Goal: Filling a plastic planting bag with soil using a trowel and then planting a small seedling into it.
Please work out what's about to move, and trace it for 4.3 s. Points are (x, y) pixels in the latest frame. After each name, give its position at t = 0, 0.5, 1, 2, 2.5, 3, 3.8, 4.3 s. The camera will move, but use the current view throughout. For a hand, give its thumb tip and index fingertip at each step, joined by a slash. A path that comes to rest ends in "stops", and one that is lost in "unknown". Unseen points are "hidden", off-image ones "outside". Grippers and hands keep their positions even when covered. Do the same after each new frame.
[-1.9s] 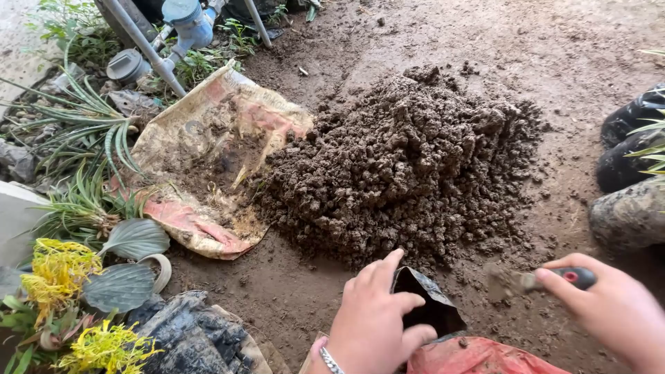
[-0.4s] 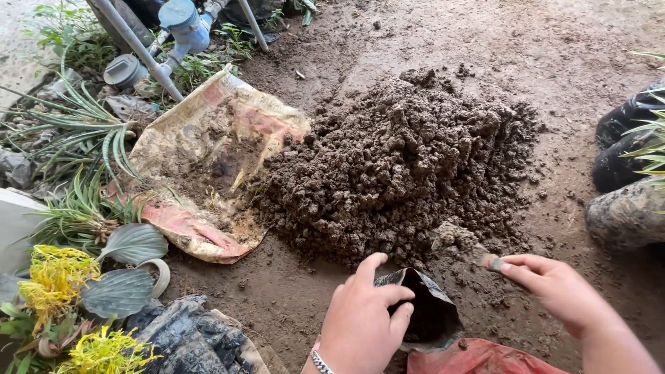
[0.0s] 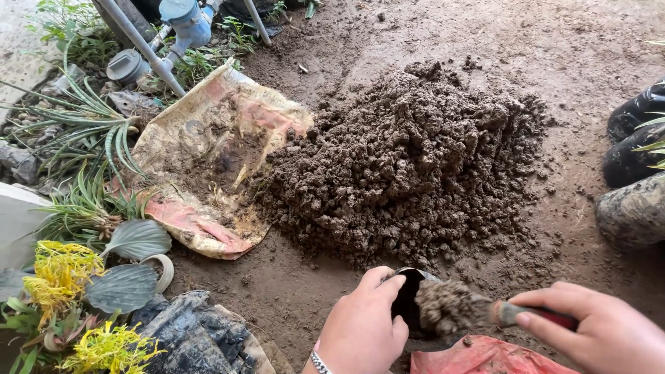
trowel with dark handle: (497, 313) (455, 323) (454, 314) (474, 319) (448, 291) (442, 291) (446, 296) (450, 289)
left hand: (396, 319)/(404, 283) (387, 317)/(402, 278) (385, 323)/(408, 281) (386, 322)/(409, 272) (395, 324)/(413, 279) (404, 329)/(404, 264) (405, 326)/(405, 261) (395, 337)/(414, 278)
right hand: (522, 321)/(505, 308) (458, 342)/(457, 324) (457, 326)/(455, 316) (476, 327)/(478, 326) (450, 282)/(453, 289) (439, 288)/(446, 298) (446, 296)/(452, 303) (460, 274)/(462, 290)

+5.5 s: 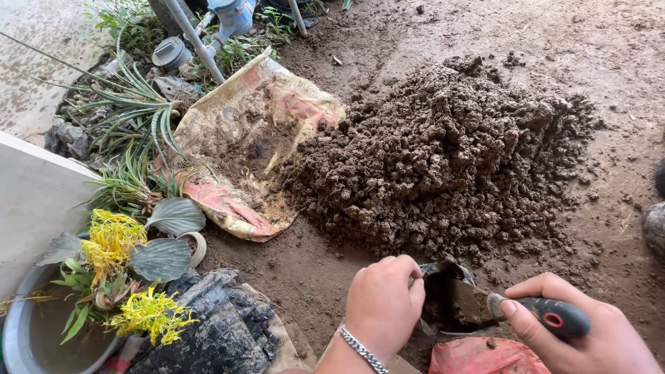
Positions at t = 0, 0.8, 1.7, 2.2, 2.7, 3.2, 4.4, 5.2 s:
trowel with dark handle: (503, 308) (468, 321) (563, 307) (518, 264) (522, 258) (546, 295) (480, 299) (484, 332)
left hand: (418, 279)/(418, 285) (416, 274)/(421, 276) (430, 295)/(438, 282) (437, 296)/(441, 282) (428, 292)/(437, 283) (416, 299)/(429, 273) (412, 304)/(434, 271) (415, 304)/(435, 269)
right hand: (504, 308)/(509, 310) (469, 337)/(465, 331) (579, 318)/(577, 324) (528, 273)/(528, 271) (535, 269)/(525, 268) (569, 305)/(555, 297) (480, 305)/(481, 302) (483, 344)/(479, 338)

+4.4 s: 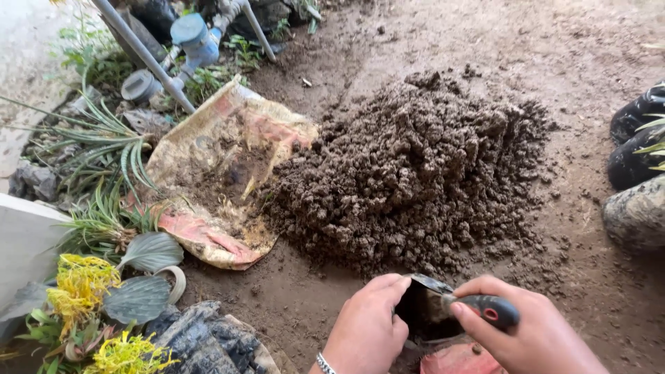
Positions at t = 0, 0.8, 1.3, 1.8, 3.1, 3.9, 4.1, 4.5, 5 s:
trowel with dark handle: (455, 306) (461, 339) (551, 260) (515, 289) (508, 259) (467, 320) (447, 323) (440, 331) (459, 314)
left hand: (391, 319)/(410, 282) (393, 318)/(411, 281) (401, 310)/(413, 280) (405, 305)/(412, 273) (404, 313)/(414, 290) (393, 325)/(409, 280) stops
right hand: (455, 312)/(456, 309) (460, 352)/(458, 346) (567, 265)/(573, 262) (526, 293)/(525, 294) (526, 268)/(519, 267) (455, 337)/(456, 327) (448, 335)/(449, 328) (437, 353)/(436, 334) (461, 329)/(458, 314)

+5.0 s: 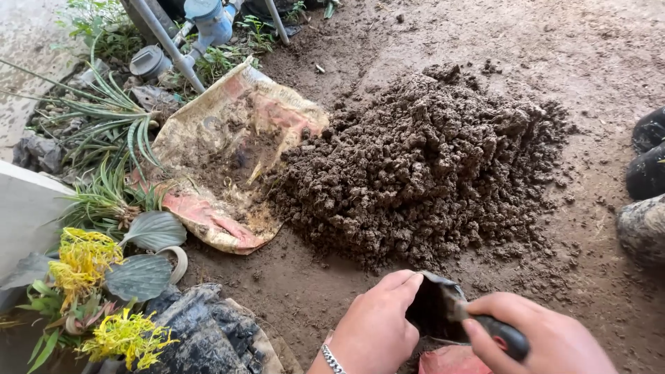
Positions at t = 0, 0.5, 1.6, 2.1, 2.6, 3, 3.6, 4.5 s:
trowel with dark handle: (468, 314) (484, 323) (457, 216) (466, 235) (462, 233) (456, 233) (490, 214) (463, 215)
left hand: (400, 324)/(420, 275) (402, 320)/(418, 274) (428, 318)/(424, 279) (422, 312)/(419, 277) (409, 296)/(409, 262) (404, 291)/(402, 254) (408, 292)/(407, 251) (410, 302)/(410, 263)
right hand: (469, 329)/(466, 314) (494, 341)/(481, 331) (463, 234)/(467, 246) (466, 239)/(482, 257) (467, 242)/(478, 251) (460, 244)/(463, 244) (491, 223)/(500, 242) (468, 224)/(468, 220)

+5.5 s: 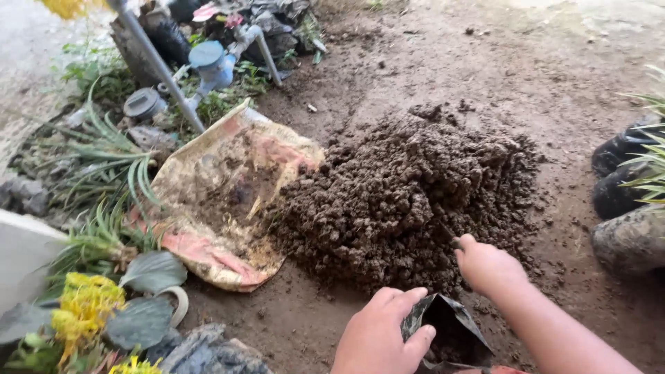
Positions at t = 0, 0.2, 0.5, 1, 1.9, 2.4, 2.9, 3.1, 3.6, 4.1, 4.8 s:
trowel with dark handle: (454, 241) (467, 230) (454, 244) (454, 244) (462, 248) (534, 294) (491, 306) (477, 300) (505, 295) (524, 294) (539, 292)
left hand: (430, 327)/(422, 290) (431, 325)/(426, 289) (424, 326)/(417, 288) (431, 327)/(423, 294) (433, 326)/(423, 292) (433, 327)/(424, 294) (436, 332)/(427, 298) (438, 334)/(432, 303) (433, 335)/(433, 315) (427, 341)/(431, 314) (427, 345)/(430, 307)
right hand: (459, 249)/(462, 246) (469, 234)/(483, 250) (458, 251)/(461, 252) (459, 251)/(460, 248) (466, 253)/(468, 257) (541, 297)/(543, 301) (499, 307)/(495, 311) (481, 303)/(480, 304) (513, 300)/(508, 303) (534, 298)/(527, 310) (550, 300)/(540, 310)

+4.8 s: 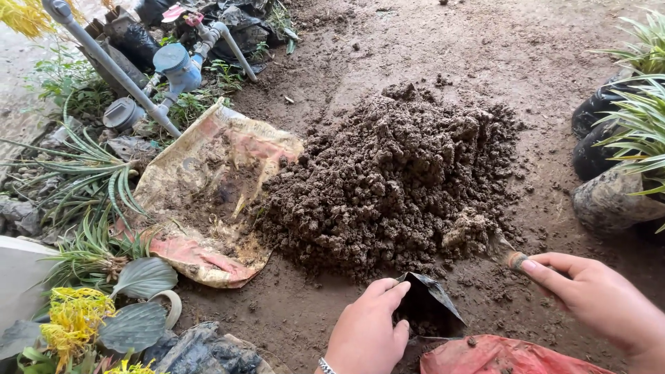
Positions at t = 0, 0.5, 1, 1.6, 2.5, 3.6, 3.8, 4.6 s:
trowel with dark handle: (515, 261) (481, 316) (446, 311) (444, 323) (439, 336) (450, 331) (442, 317) (454, 331)
left hand: (403, 321)/(408, 284) (398, 327)/(402, 276) (400, 330)/(407, 277) (395, 330)/(404, 275) stops
right hand: (524, 268)/(517, 279) (487, 319)/(483, 333) (453, 319)/(448, 315) (454, 336)/(448, 330) (441, 352)/(441, 344) (455, 351)/(454, 343) (445, 324)/(455, 326) (464, 353)/(454, 339)

